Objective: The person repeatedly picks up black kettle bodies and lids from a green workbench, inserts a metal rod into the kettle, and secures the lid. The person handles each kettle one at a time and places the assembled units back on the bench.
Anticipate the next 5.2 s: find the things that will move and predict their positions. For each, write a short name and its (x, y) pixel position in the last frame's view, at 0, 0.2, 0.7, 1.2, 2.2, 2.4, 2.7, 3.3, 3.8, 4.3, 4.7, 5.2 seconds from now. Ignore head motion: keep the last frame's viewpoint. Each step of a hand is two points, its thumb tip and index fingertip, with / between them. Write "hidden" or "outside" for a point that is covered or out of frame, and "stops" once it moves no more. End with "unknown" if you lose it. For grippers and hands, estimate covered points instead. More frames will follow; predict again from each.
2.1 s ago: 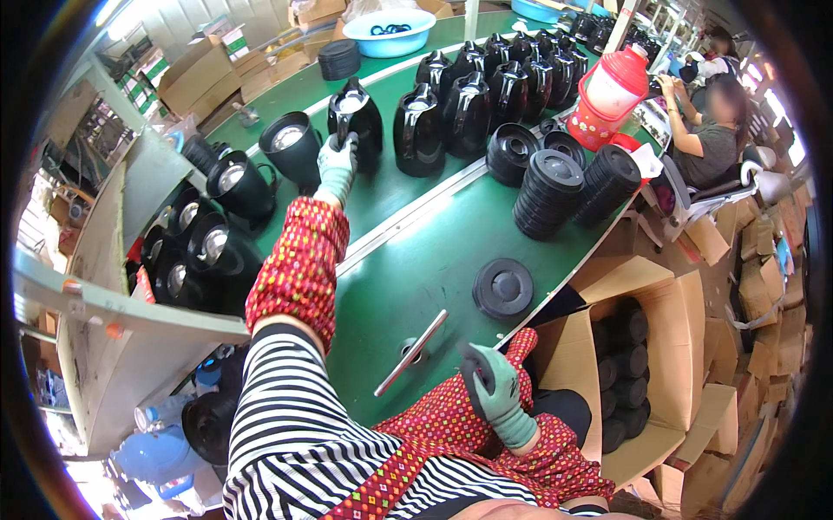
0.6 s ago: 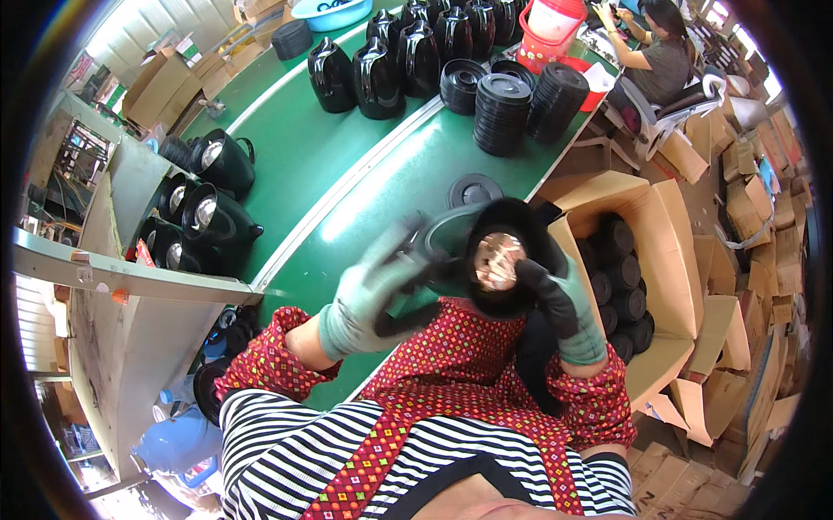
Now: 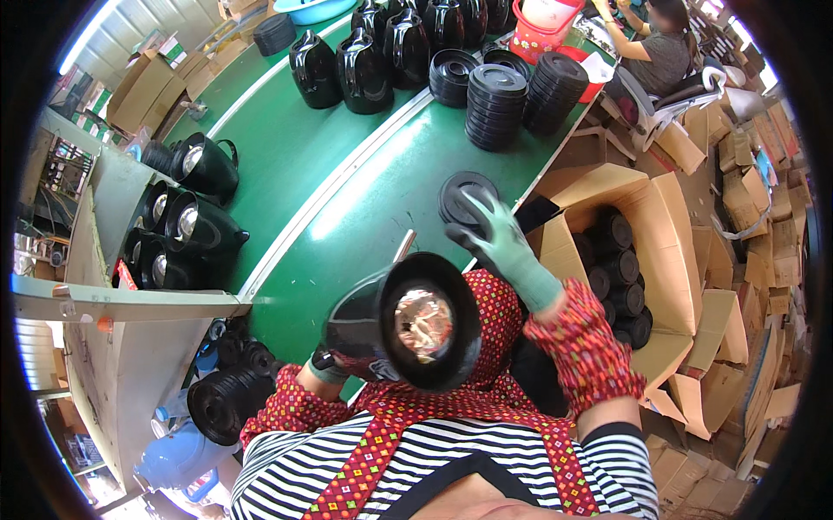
black kettle: (404, 322) (385, 312) (424, 306) (469, 312) (472, 333) (457, 321) (483, 319) (497, 351) (503, 356) (499, 349) (531, 330) (516, 375)
round black lid: (467, 199) (465, 199) (499, 296) (563, 316) (560, 335) (550, 352) (563, 344) (567, 363) (570, 370) (584, 386) (610, 336) (531, 336)
metal T-handle tool: (405, 247) (405, 247) (405, 247) (405, 247) (405, 247) (405, 247) (405, 247) (405, 247) (405, 247) (405, 247) (405, 247) (389, 280)
left hand: (376, 300)/(402, 279) (351, 294)/(375, 272) (412, 299)/(444, 283) (440, 322)/(423, 271) (423, 316)/(418, 284) (441, 340)/(449, 288) (447, 308)/(454, 265) (466, 333)/(485, 301) (469, 342)/(504, 317) (476, 334)/(502, 311) (463, 321)/(467, 293) (366, 302)/(357, 258)
right hand: (446, 239)/(461, 186) (446, 227)/(452, 175) (488, 351)/(506, 251) (559, 340)/(558, 266) (566, 321)/(539, 282) (522, 424)/(570, 318) (574, 325)/(541, 287) (590, 317)/(539, 295) (582, 345)/(552, 305) (543, 435)/(581, 361) (608, 308)/(593, 277) (522, 326)/(508, 309)

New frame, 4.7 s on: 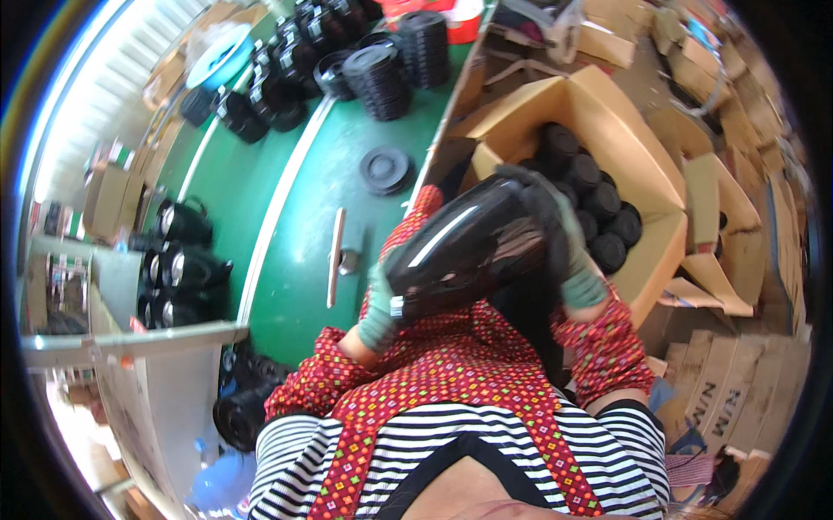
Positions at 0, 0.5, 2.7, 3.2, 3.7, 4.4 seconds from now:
black kettle: (469, 247) (474, 296) (453, 285) (464, 279) (439, 177) (241, 154)
round black lid: (540, 218) (474, 254) (448, 269) (466, 251) (481, 115) hidden
metal T-handle tool: (340, 259) (342, 257) (452, 237) (387, 194) (345, 244) (345, 244)
left hand: (412, 266)/(411, 241) (338, 287)/(318, 251) (435, 265)/(441, 235) (366, 220)/(363, 220) (390, 292)/(354, 220) (229, 168)/(224, 175)
right hand: (522, 191)/(499, 172) (459, 247)/(444, 238) (487, 276)/(468, 211) (486, 311)/(477, 231) (488, 119)/(477, 122) (422, 82)/(423, 95)

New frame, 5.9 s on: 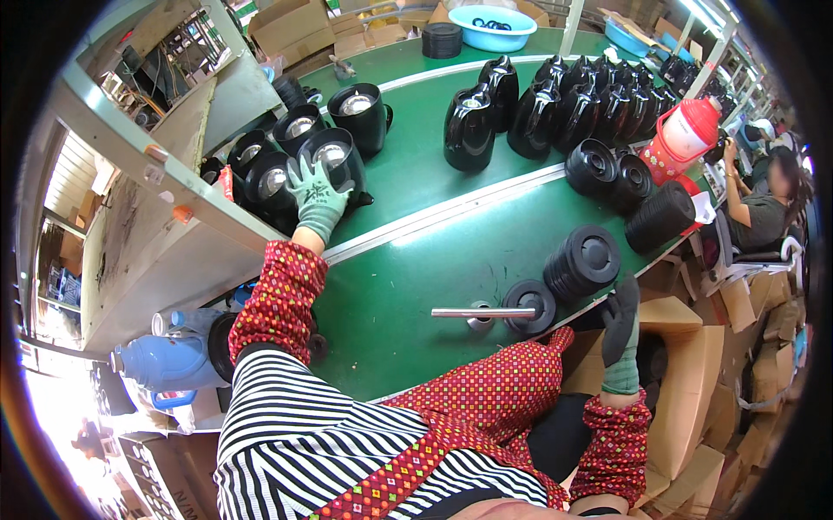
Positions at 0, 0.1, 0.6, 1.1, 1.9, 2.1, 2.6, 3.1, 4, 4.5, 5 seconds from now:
black kettle: (335, 166) (327, 167) (497, 324) (507, 427) (456, 332) (475, 345) (513, 411) (549, 433) (545, 450) (523, 434) (557, 430)
round black lid: (594, 255) (594, 255) (594, 255) (594, 255) (588, 242) (574, 312) (585, 458) (597, 470) (592, 492) (602, 499) (611, 464)
left hand: (348, 187)/(320, 157) (338, 189)/(319, 165) (434, 356)/(449, 337) (456, 397)/(482, 326) (450, 334)/(466, 306) (476, 355)/(497, 335) (502, 392)/(528, 391) (511, 407)/(538, 345) (508, 408)/(530, 350) (495, 378)/(512, 374) (515, 385)/(530, 361)
right hand: (621, 293)/(623, 271) (601, 298)/(604, 274) (532, 352)/(541, 298) (548, 447)/(538, 421) (559, 256)/(589, 217) (556, 338)/(592, 278) (537, 488)/(603, 412) (598, 472)/(609, 410) (581, 467)/(617, 431) (542, 504)/(602, 449) (625, 432)/(617, 407)

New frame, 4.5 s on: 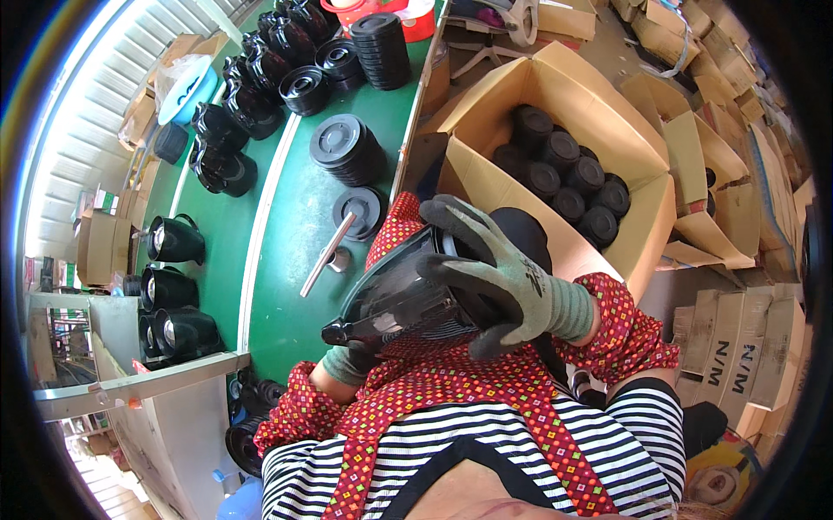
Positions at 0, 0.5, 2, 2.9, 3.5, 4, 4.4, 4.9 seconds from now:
black kettle: (410, 296) (438, 262) hidden (447, 272) (447, 272) (444, 276) (385, 241) (204, 225)
round black lid: (466, 276) (512, 230) hidden (445, 258) (445, 258) (441, 237) (409, 167) hidden
metal T-handle tool: (331, 255) (331, 255) (432, 233) (434, 230) (428, 242) (331, 259) (321, 282) (321, 282)
left hand: (388, 281)/(406, 263) (385, 271)/(383, 243) (519, 249)/(509, 220) (422, 273)/(406, 197) (414, 246)/(420, 219) (325, 284)/(320, 283) (369, 332)/(318, 267) (209, 247)/(214, 246)
right hand: (468, 335)/(436, 236) (500, 194)/(471, 188) (433, 224)/(416, 206) (453, 262)/(434, 219) (457, 256)/(430, 197) (472, 282)/(453, 229) (431, 167)/(417, 171) (366, 274)/(345, 253)

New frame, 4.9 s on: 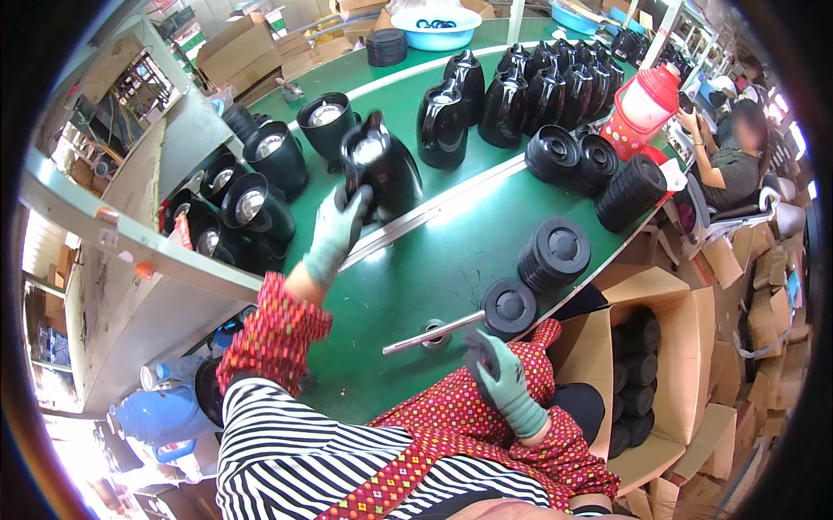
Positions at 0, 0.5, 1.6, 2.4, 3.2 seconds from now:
black kettle: (381, 169) (400, 103) stops
black kettle: (328, 127) (328, 127) (454, 267) (449, 396) (452, 387)
round black lid: (509, 307) (509, 307) (509, 307) (509, 307) (532, 383)
left hand: (363, 190)/(363, 189) (390, 97)/(385, 104) (423, 329)/(424, 308) (443, 399)/(464, 367) (437, 356)/(467, 345)
right hand: (477, 362)/(475, 329) (464, 360)/(467, 336) (488, 299)/(504, 262) (501, 352)/(510, 316) (524, 400)/(561, 341)

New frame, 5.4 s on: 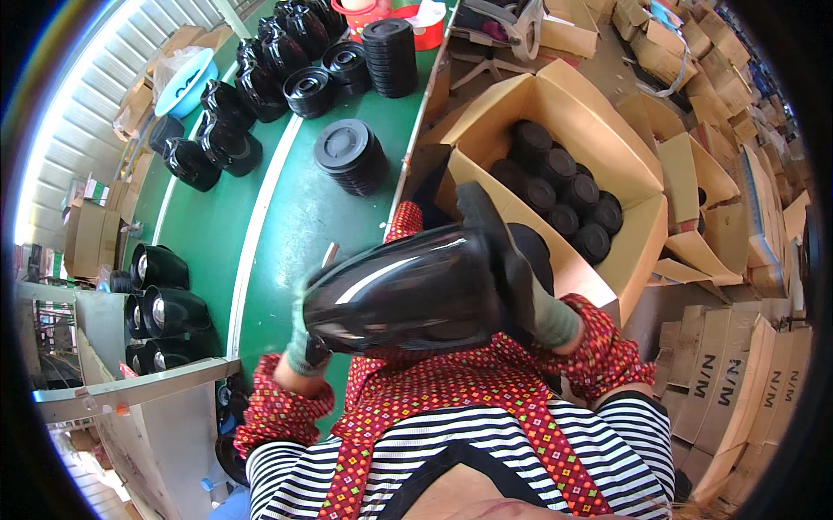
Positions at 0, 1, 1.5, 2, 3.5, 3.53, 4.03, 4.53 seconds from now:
black kettle: (401, 290) (462, 305) (464, 270) stops
round black lid: (497, 276) (459, 253) (479, 255) stops
metal T-handle tool: (329, 256) (319, 284) (383, 210) hidden (472, 221) (474, 219) (463, 222) (452, 224)
left hand: (348, 278)/(366, 254) (321, 317)/(296, 275) (355, 261)/(351, 211) (485, 279)/(502, 258) (452, 228)/(461, 196) (456, 242)/(466, 210) (526, 264)/(543, 230) (523, 304)/(548, 276)
right hand: (489, 247)/(434, 224) (441, 243)/(441, 236) (424, 214)/(394, 176) (444, 230)/(430, 207) (500, 219)/(476, 202) (500, 210)/(476, 198) (427, 220)/(412, 225) (455, 243)/(448, 236)

